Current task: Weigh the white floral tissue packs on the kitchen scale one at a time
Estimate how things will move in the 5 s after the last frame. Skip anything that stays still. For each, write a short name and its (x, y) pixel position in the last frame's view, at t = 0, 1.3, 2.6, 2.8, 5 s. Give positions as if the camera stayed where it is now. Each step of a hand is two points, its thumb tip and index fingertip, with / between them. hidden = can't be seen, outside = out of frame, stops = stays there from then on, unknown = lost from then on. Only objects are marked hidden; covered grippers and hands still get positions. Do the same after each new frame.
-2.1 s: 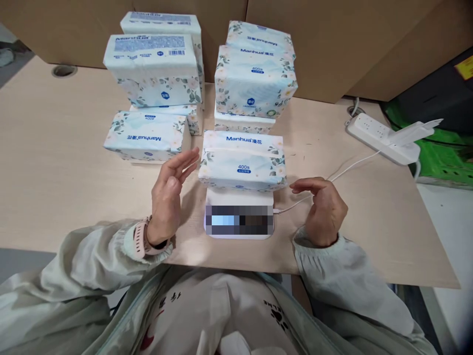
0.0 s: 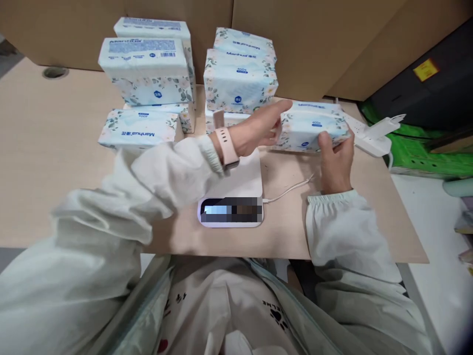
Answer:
white floral tissue pack: (310, 127) (287, 134) stops
white floral tissue pack: (140, 130) (169, 120) (311, 95) stops
right hand: (317, 135)/(330, 122) (223, 139)/(206, 121) (295, 168)/(275, 166) (291, 168)/(275, 162) (145, 64)/(183, 73)

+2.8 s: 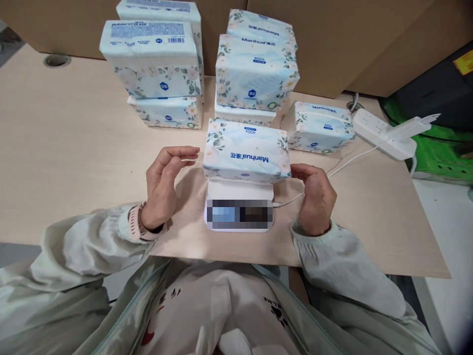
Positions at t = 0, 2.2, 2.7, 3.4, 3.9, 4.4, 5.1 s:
white floral tissue pack: (152, 58) (143, 63) (188, 50) (246, 157) (246, 157) (246, 157) (279, 151)
left hand: (180, 154)/(194, 152) (113, 76)/(136, 82) (134, 133)/(152, 115) (181, 163)/(192, 155) (180, 161)/(191, 162) (183, 159)/(191, 161) (242, 161)/(251, 147)
right hand: (310, 174)/(290, 164) (149, 51)/(190, 62) (255, 161)/(258, 52) (332, 173)/(312, 161) (328, 173)/(307, 166) (317, 177)/(298, 170) (292, 186)/(314, 146)

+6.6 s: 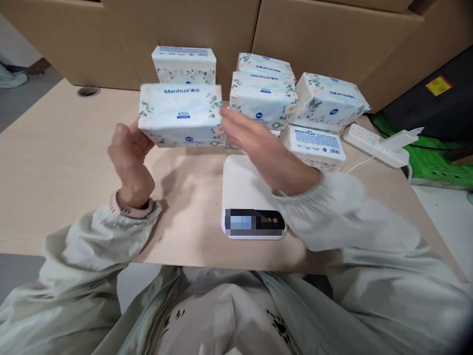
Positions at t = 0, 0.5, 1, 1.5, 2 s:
white floral tissue pack: (182, 114) (260, 168) stops
left hand: (107, 116)/(160, 125) (213, 180)/(225, 165) (194, 168)/(203, 176) (193, 167)/(201, 179) (194, 167)/(200, 182)
right hand: (228, 131)/(219, 113) (306, 206)/(307, 172) (340, 186)/(320, 180) (326, 185)/(317, 183) (321, 185)/(317, 183)

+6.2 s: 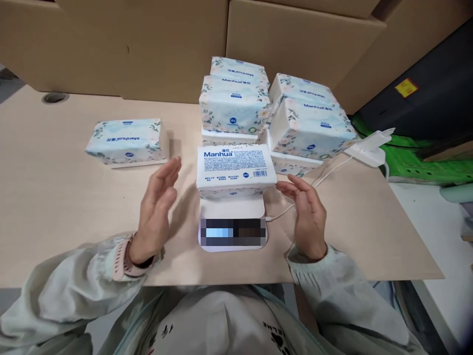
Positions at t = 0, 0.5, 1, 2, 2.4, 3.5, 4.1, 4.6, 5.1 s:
white floral tissue pack: (128, 142) (128, 142) (128, 142) (128, 142) (128, 142) (128, 142) (211, 160) (232, 183) (232, 183)
left hand: (178, 190)/(176, 161) (159, 177)/(168, 164) (154, 175)/(169, 165) (163, 176)/(176, 174) (186, 190)/(188, 172) (37, 132)/(38, 163) (133, 185)/(157, 169) (148, 182)/(186, 163) (145, 181)/(186, 163)
right hand: (298, 193)/(290, 176) (311, 187)/(290, 181) (317, 186)/(293, 182) (313, 188)/(293, 191) (302, 192)/(286, 182) (142, 139)/(152, 143) (265, 225)/(262, 154) (320, 188)/(289, 183) (331, 184)/(298, 193)

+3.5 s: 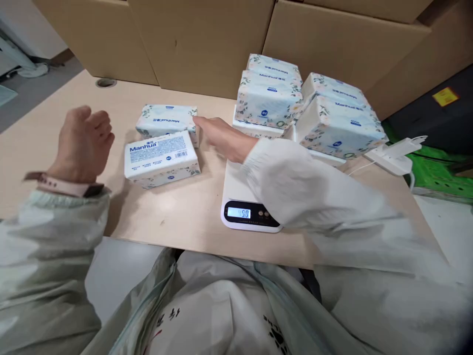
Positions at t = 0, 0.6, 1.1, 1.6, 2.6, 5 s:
white floral tissue pack: (167, 120) (257, 135) (261, 165) (261, 165) (261, 165) (185, 78)
left hand: (108, 105)/(101, 132) (202, 144)/(216, 137) (197, 151)/(223, 143) stops
right hand: (186, 120)/(190, 126) (301, 190)/(308, 129) (345, 178)/(313, 173) (355, 177)/(320, 184) (362, 178)/(326, 186) (183, 82)/(200, 71)

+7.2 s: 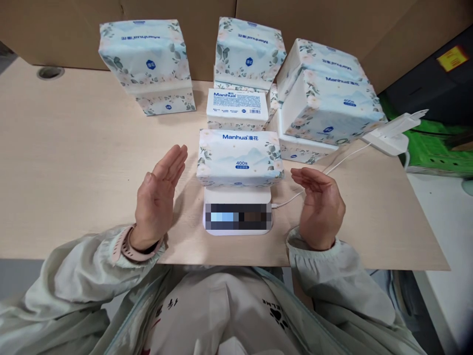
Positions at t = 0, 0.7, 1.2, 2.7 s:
left hand: (140, 169)/(181, 149) (143, 164)/(180, 151) (143, 164)/(180, 151) (187, 112)/(191, 98)
right hand: (329, 182)/(304, 172) (332, 183)/(304, 179) (331, 183)/(305, 179) (246, 115)/(258, 86)

